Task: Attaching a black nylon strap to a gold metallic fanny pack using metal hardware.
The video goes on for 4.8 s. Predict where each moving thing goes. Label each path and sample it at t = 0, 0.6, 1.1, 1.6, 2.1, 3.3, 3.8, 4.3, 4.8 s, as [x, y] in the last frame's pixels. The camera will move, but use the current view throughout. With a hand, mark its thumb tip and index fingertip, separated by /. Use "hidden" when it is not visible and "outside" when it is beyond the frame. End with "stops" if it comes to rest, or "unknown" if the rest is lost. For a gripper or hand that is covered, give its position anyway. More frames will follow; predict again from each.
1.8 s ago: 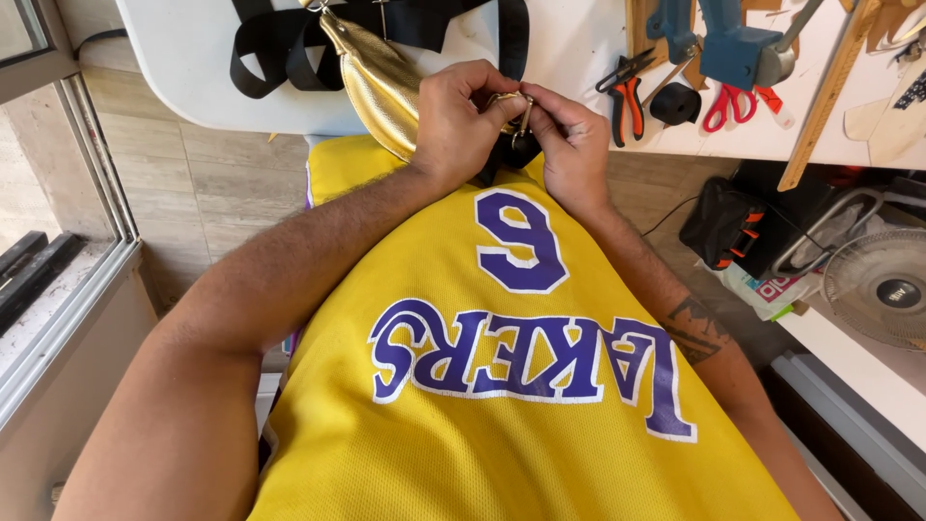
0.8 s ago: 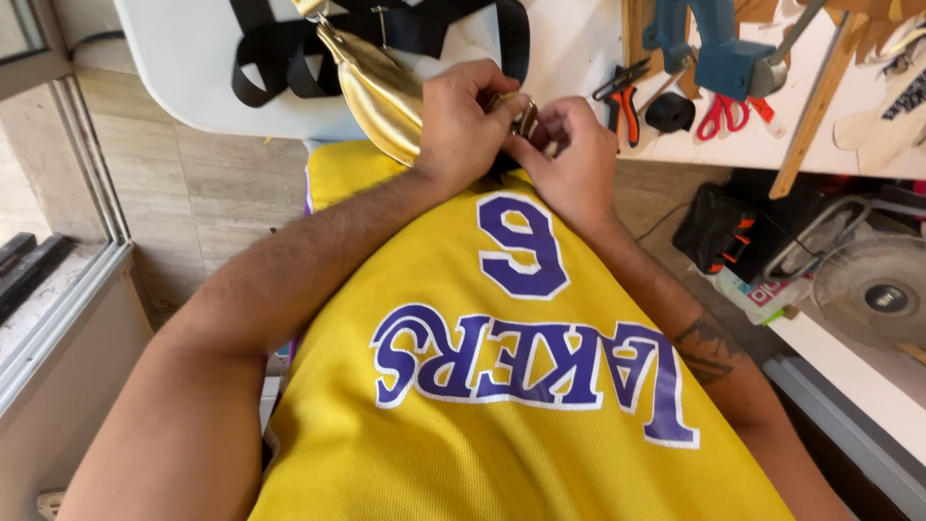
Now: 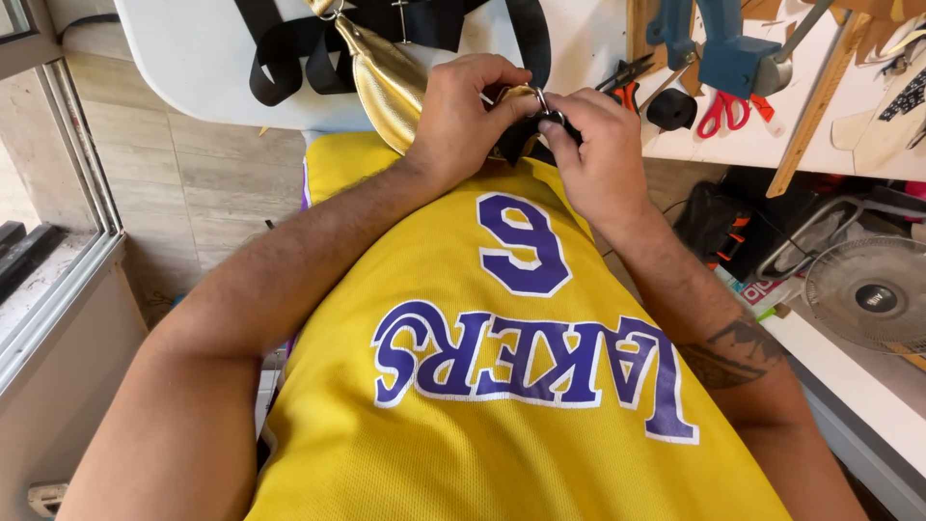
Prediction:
gold metallic fanny pack: [395, 98] [400, 96] [394, 95] [393, 91] [393, 90] [404, 73] [406, 84] [526, 62] [449, 95]
black nylon strap: [431, 23] [429, 28] [423, 25] [428, 24] [431, 25] [459, 19] [456, 23] outside [517, 15]
left hand: [540, 97]/[529, 80] [506, 114]/[552, 63] [526, 116]/[544, 95] [521, 122]/[547, 97] [541, 122]/[546, 101] [540, 138]/[539, 108] [534, 147]/[526, 115] [505, 116]/outside [505, 105]/[530, 54]
right hand: [548, 119]/[539, 99] [548, 112]/[548, 92] [573, 98]/[561, 90] [577, 88]/[558, 78] [581, 63]/[568, 61] [581, 108]/[591, 108] [551, 90]/[545, 67] outside [593, 66]/[585, 51]

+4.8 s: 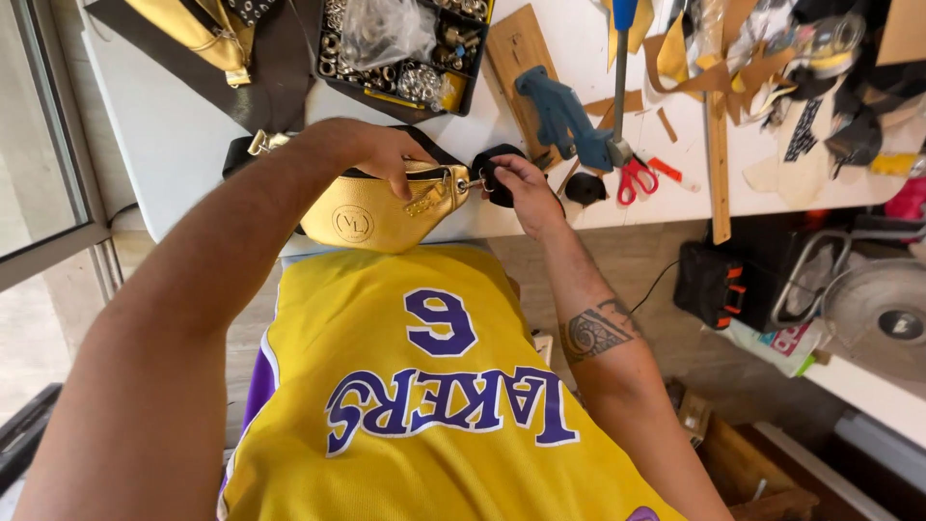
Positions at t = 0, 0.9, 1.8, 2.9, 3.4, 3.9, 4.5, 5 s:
gold metallic fanny pack: [376, 208] [372, 209] [355, 202] stops
black nylon strap: [427, 146] [426, 131] [418, 121] [434, 123] [432, 124] [431, 125] [421, 121] [386, 128]
left hand: [417, 208]/[437, 170] [407, 207]/[436, 160] [425, 212]/[426, 172] [482, 210]/[500, 188] [479, 210]/[500, 175] [492, 194]/[504, 171] [492, 185]/[498, 175] [488, 172]/[478, 162]
right hand: [493, 169]/[486, 160] [498, 181]/[502, 173] [481, 188]/[480, 184] [518, 197]/[521, 172] [516, 185]/[511, 165] [499, 180]/[504, 166] [510, 178]/[513, 171] [503, 166]/[510, 152]

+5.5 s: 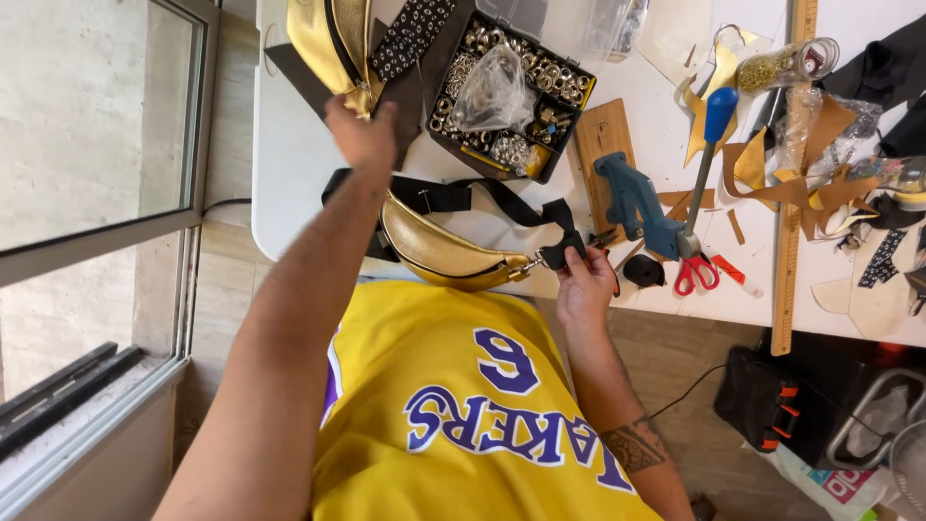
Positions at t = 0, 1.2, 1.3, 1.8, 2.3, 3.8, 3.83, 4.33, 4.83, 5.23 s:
gold fanny pack with patterned strap: [330, 36] [319, 7] [321, 11] [332, 35] outside [334, 51] [336, 50] [352, 102] stops
left hand: [390, 104]/[345, 96] [339, 71]/[292, 38] [340, 73]/[297, 42] [377, 115]/[327, 103] outside [368, 149]/[335, 127] [380, 153]/[354, 126] [541, 514]/[548, 510] [540, 501]/[544, 480] [522, 323]/[531, 316]

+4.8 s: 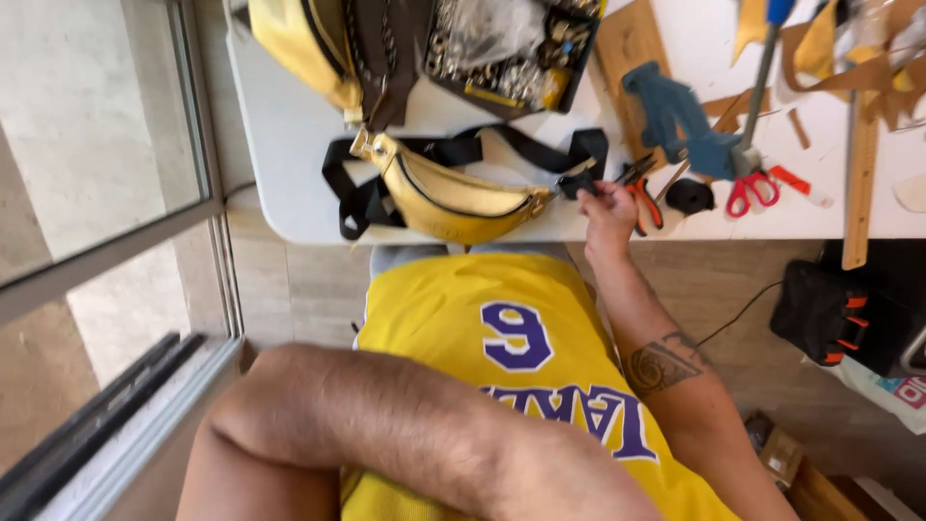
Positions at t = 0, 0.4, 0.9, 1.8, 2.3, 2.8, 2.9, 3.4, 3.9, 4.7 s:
gold metallic fanny pack: [451, 204] [451, 204] [429, 205] [414, 227] [416, 227] [450, 221] [455, 219] [477, 258] [473, 189] [532, 189]
black nylon strap: [495, 135] [496, 136] [495, 138] [516, 138] [481, 140] [485, 136] [487, 136] [499, 149] [473, 163] [405, 202]
left hand: [587, 459]/[589, 439] [545, 287]/[555, 278] [572, 217]/[566, 202] [544, 233]/[523, 243] [554, 222]/[541, 217] [430, 250]/[435, 185] [424, 242]/[431, 183] [432, 269]/[432, 252] [407, 300]/[366, 210] [481, 329]/[458, 251]
right hand: [582, 193]/[594, 188] [580, 193]/[595, 185] [587, 209]/[605, 196] [628, 128]/[627, 100] [562, 201]/[558, 199] [585, 188]/[579, 189] [588, 185]/[583, 185] [649, 163]/[618, 161] [635, 164]/[597, 165] [582, 174]/[579, 138]

